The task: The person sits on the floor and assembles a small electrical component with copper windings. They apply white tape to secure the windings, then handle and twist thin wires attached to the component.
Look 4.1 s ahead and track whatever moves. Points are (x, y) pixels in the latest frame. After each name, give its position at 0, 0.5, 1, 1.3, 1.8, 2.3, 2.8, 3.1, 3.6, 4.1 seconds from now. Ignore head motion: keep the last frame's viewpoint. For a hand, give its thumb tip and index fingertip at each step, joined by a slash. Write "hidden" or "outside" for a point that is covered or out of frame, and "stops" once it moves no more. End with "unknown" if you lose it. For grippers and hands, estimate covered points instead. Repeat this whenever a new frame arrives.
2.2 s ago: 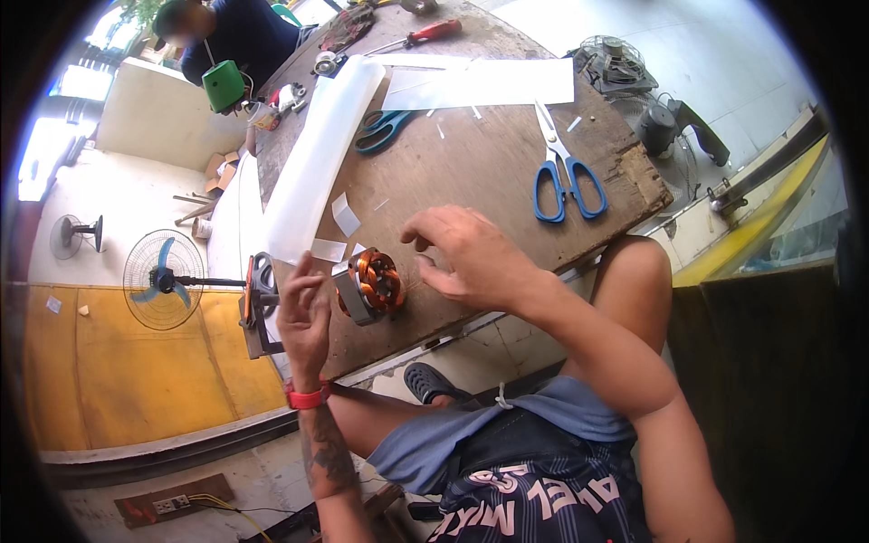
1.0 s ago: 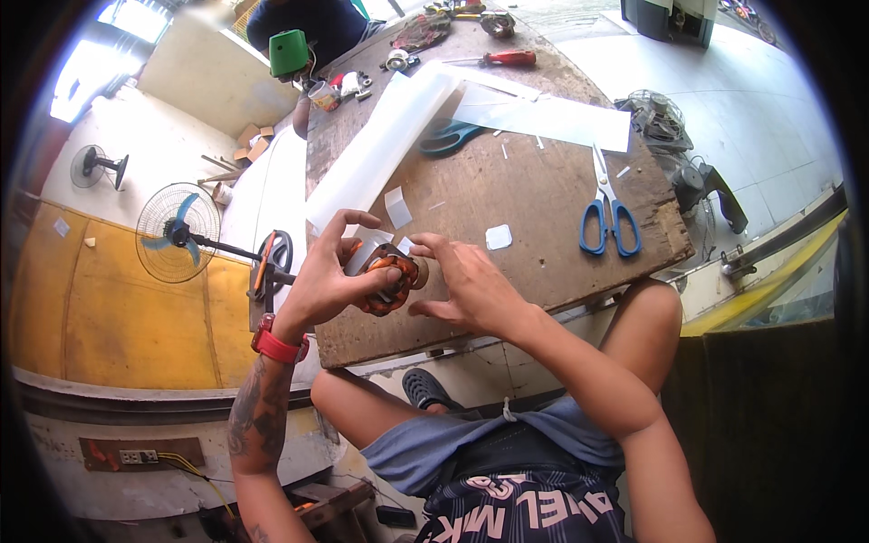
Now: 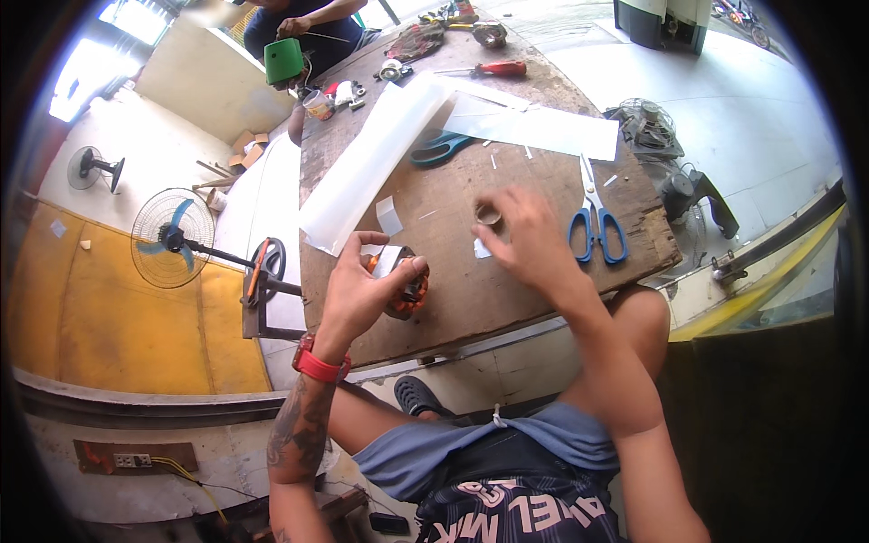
motor stator with copper windings: (399, 281) (410, 291) (402, 301) (402, 312) (403, 304) (403, 304) (409, 313) (413, 316) (412, 323) (398, 302)
left hand: (417, 261)/(381, 245) (392, 281)/(369, 261) (393, 306)/(398, 295) (401, 319)/(403, 300) (388, 314)/(396, 297) (392, 317)/(400, 292) (397, 328)/(407, 301) (401, 333)/(412, 309) (400, 338)/(412, 309) (405, 321)/(407, 300)
right hand: (477, 234)/(482, 206) (457, 333)/(453, 309) (461, 332)/(439, 308) (461, 335)/(441, 316) (445, 319)/(443, 302) (431, 315)/(435, 298) (433, 320)/(437, 307) (435, 318)/(434, 304) (442, 326)/(434, 311) (419, 309)/(418, 290)

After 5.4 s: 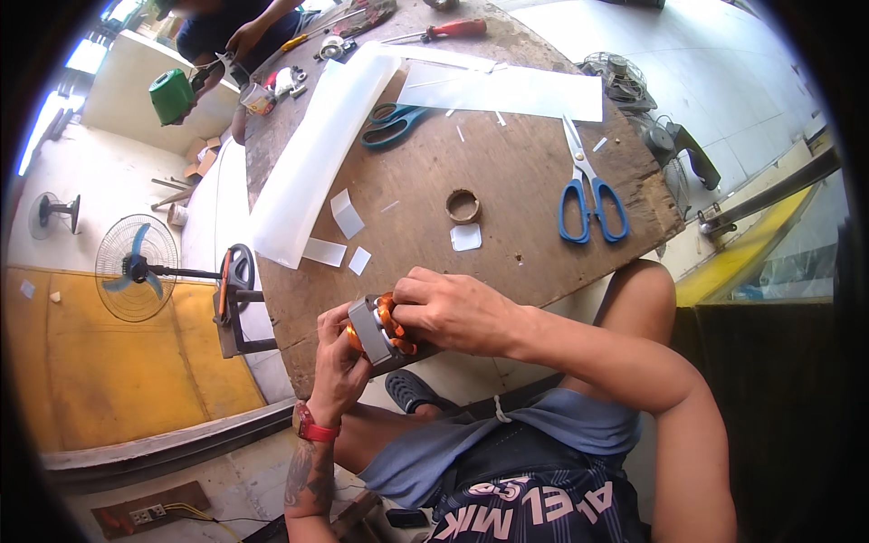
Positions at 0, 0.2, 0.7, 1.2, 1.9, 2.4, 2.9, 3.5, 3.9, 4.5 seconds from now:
motor stator with copper windings: (377, 330) (380, 336) (370, 324) (374, 325) (369, 319) (362, 311) (357, 315) (375, 299) (367, 299) (371, 310)
left hand: (379, 348)/(375, 318) (377, 352)/(378, 321) (386, 343)/(377, 316) (376, 344)/(367, 318) (370, 332)/(332, 303) (360, 314)/(338, 285) (351, 321)/(340, 302) (349, 321)/(332, 281) (351, 315)/(348, 304) (355, 325)/(351, 312)
right hand: (411, 329)/(400, 319) (413, 334)/(403, 323) (398, 326)/(395, 304) (431, 338)/(410, 323) (453, 297)/(448, 269) (389, 349)/(360, 260) (472, 314)/(477, 333) (417, 292)/(413, 279) (401, 303)/(405, 291) (418, 284)/(411, 270)

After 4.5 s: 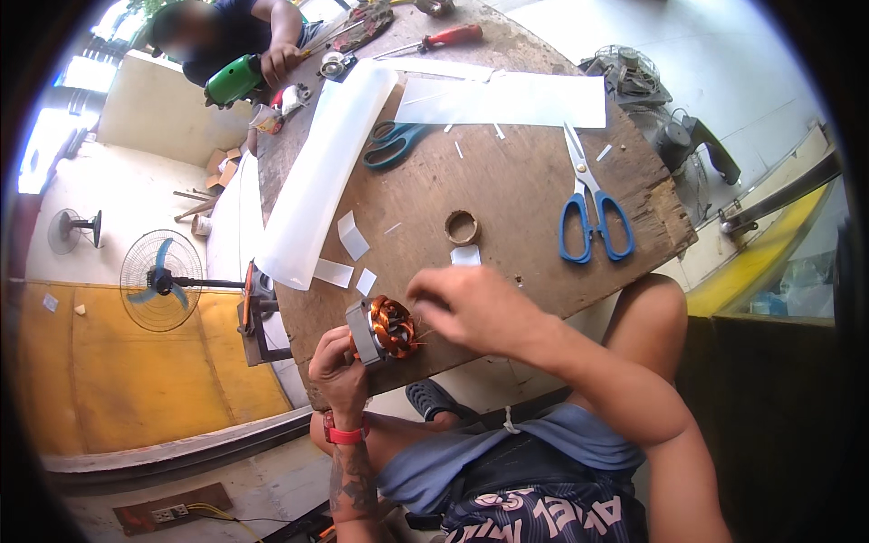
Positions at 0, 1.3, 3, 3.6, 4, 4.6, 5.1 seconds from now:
left hand: (367, 345)/(362, 333) (368, 345)/(358, 332) (387, 353)/(374, 321) (391, 351)/(379, 317) (390, 347)/(377, 314) (391, 349)/(376, 313) (386, 354)/(378, 319)
right hand: (421, 310)/(415, 295) (407, 336)/(405, 319) (406, 322)/(399, 291) (405, 322)/(394, 285) (411, 320)/(400, 291) (409, 339)/(401, 305) (405, 338)/(399, 324)

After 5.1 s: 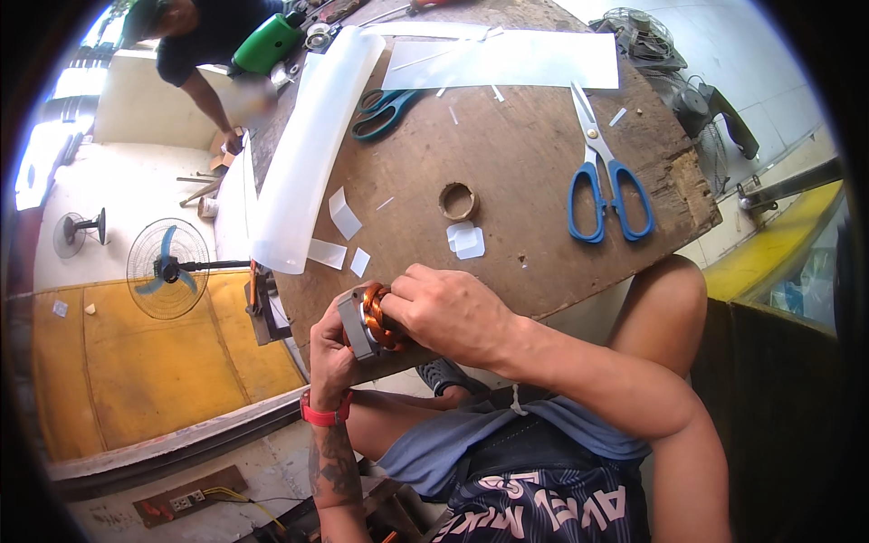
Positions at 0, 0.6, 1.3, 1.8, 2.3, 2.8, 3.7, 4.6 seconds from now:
left hand: (385, 336)/(376, 299) (387, 330)/(368, 291) (386, 335)/(377, 294) (383, 334)/(372, 298) (375, 335)/(366, 315) (378, 338)/(368, 315) (387, 325)/(377, 300) (387, 330)/(379, 294)
right hand: (403, 321)/(396, 306) (399, 319)/(389, 297) (404, 318)/(395, 303) (411, 291)/(413, 271) (406, 299)/(396, 269) (410, 304)/(396, 273) (403, 314)/(390, 273) (404, 313)/(396, 301)

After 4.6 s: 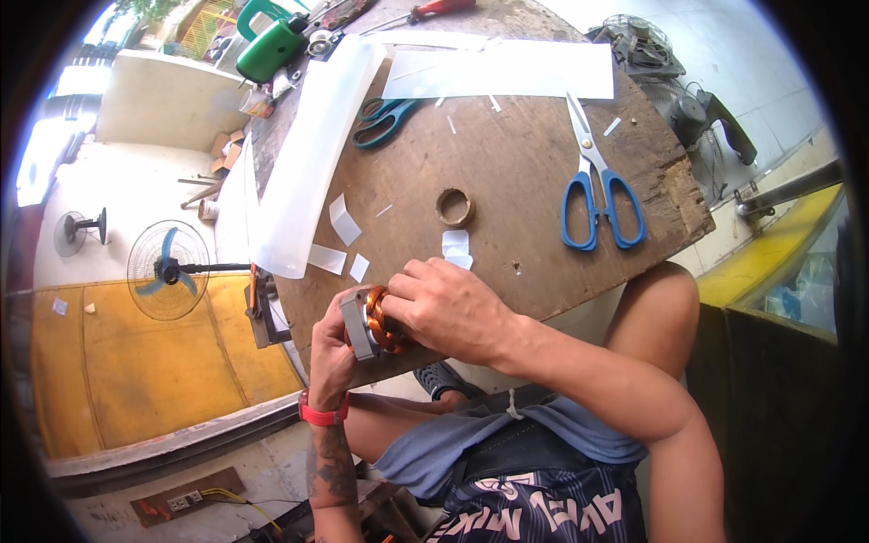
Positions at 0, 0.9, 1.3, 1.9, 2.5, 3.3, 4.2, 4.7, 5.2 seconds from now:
small white insulation piece: (358, 267) (358, 267) (358, 267) (358, 267) (358, 267) (353, 291) (404, 355) (410, 352) (406, 367)
rounded white insulation square: (455, 243) (455, 243) (455, 243) (455, 243) (455, 243) (482, 187) stops
left hand: (386, 335)/(378, 299) (385, 328)/(380, 305) (384, 326)/(380, 301) (380, 323)/(382, 297) (387, 330)/(386, 304) (375, 330)/(363, 293) (412, 361)/(398, 332) (415, 357)/(399, 333) (414, 366)/(408, 352)
right hand: (402, 318)/(394, 306) (406, 321)/(404, 293) (408, 307)/(411, 284) (413, 300)/(412, 292) (416, 306)/(415, 293) (445, 191)/(442, 183) (426, 352)/(412, 335) (435, 351)/(414, 331) (433, 369)/(413, 352)

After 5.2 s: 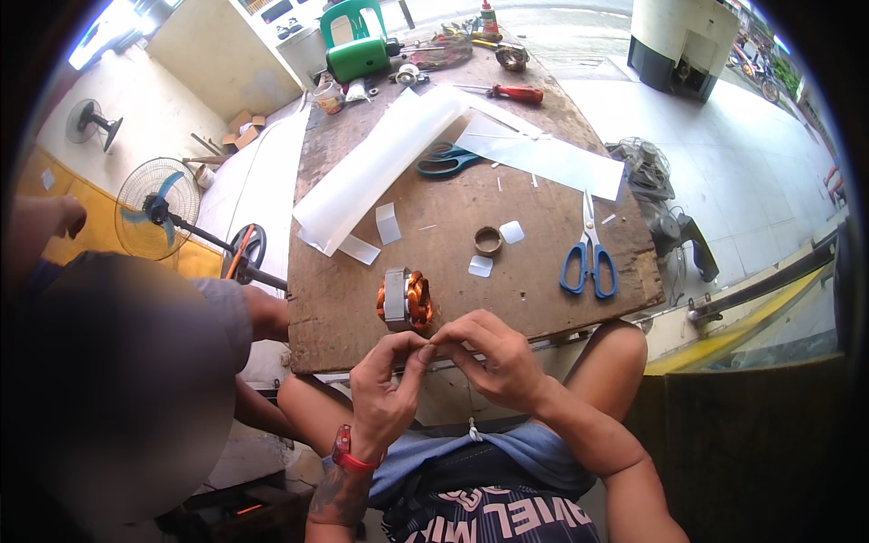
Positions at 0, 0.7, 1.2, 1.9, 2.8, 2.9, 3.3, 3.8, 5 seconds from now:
motor stator with copper windings: (405, 299) (405, 299) (405, 299) (391, 306) (385, 298) (381, 298) (384, 298) (388, 298) (401, 300)
small white insulation piece: (429, 343) (411, 385) (473, 275) hidden hidden hidden hidden hidden hidden
left hand: (424, 353)/(421, 340) (398, 393)/(397, 379) (370, 333)/(354, 288) (383, 316)/(379, 292) (339, 286)/(345, 248) (358, 296)/(363, 255) (389, 308)/(393, 270) (389, 309)/(396, 273) (403, 307)/(401, 254)
right hand: (444, 356)/(437, 334) (423, 392)/(421, 372) (468, 289)/(468, 271) (418, 307)/(424, 291) (403, 302)/(419, 287) (404, 303)/(419, 289) (405, 303)/(420, 287) (413, 305)/(422, 284) (444, 328)/(435, 305)

